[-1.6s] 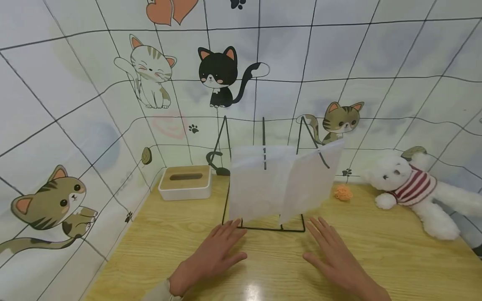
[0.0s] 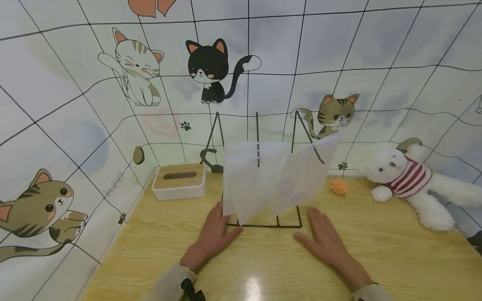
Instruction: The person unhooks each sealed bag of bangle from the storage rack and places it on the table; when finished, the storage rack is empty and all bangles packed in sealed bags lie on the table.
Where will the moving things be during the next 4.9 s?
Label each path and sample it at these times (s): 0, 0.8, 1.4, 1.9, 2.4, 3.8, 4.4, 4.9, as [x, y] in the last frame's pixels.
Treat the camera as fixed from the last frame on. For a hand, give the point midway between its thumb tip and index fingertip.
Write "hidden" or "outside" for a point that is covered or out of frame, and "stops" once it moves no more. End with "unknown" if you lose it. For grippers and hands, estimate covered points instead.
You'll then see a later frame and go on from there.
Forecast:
left hand: [241, 217] [232, 211] stops
right hand: [306, 221] [308, 208] [327, 191] [342, 159] [342, 158] [341, 158] [352, 158] [351, 161]

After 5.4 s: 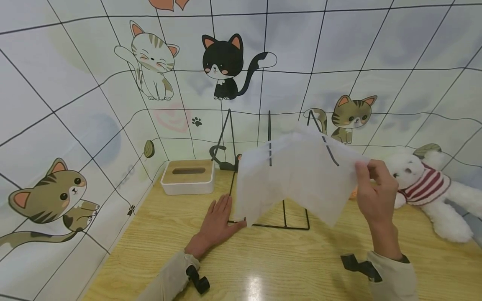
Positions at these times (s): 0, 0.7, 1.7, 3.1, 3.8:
sealed plastic bag with pale bangle: [324, 180] [327, 186] [331, 188] [337, 196] [341, 199]
right hand: [362, 164] [366, 165] [372, 166] [379, 167] [385, 168]

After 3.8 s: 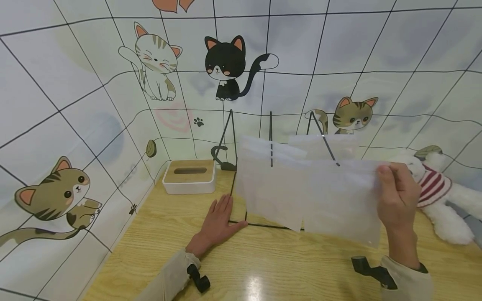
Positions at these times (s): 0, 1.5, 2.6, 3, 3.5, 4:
sealed plastic bag with pale bangle: [341, 199] [351, 206] [387, 236] [393, 240] [395, 240] [399, 247]
right hand: [386, 168] [401, 177] [449, 209] [455, 209] [451, 211] [445, 213]

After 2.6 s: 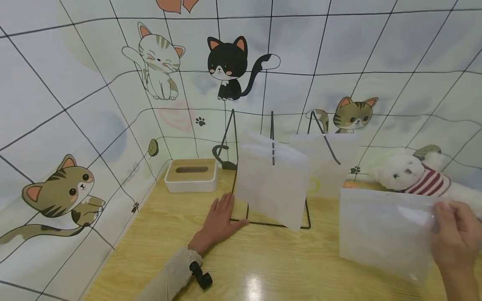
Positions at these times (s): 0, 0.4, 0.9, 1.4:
sealed plastic bag with pale bangle: [387, 233] [392, 237] [394, 238] [399, 245]

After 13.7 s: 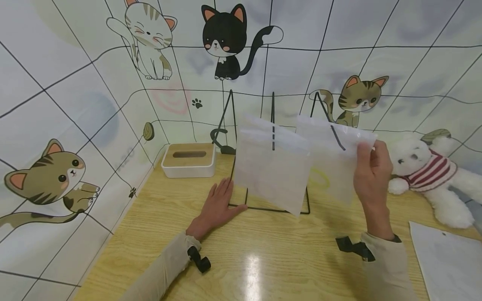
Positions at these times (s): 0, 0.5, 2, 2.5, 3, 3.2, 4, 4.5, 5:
sealed plastic bag with yellow bangle: [330, 161] [331, 168] [337, 173] [340, 174] [344, 176] [345, 177] [348, 178] [350, 179] [352, 181]
right hand: [363, 146] [369, 147] [376, 147] [380, 148] [384, 149] [385, 150] [388, 151] [389, 152] [395, 155]

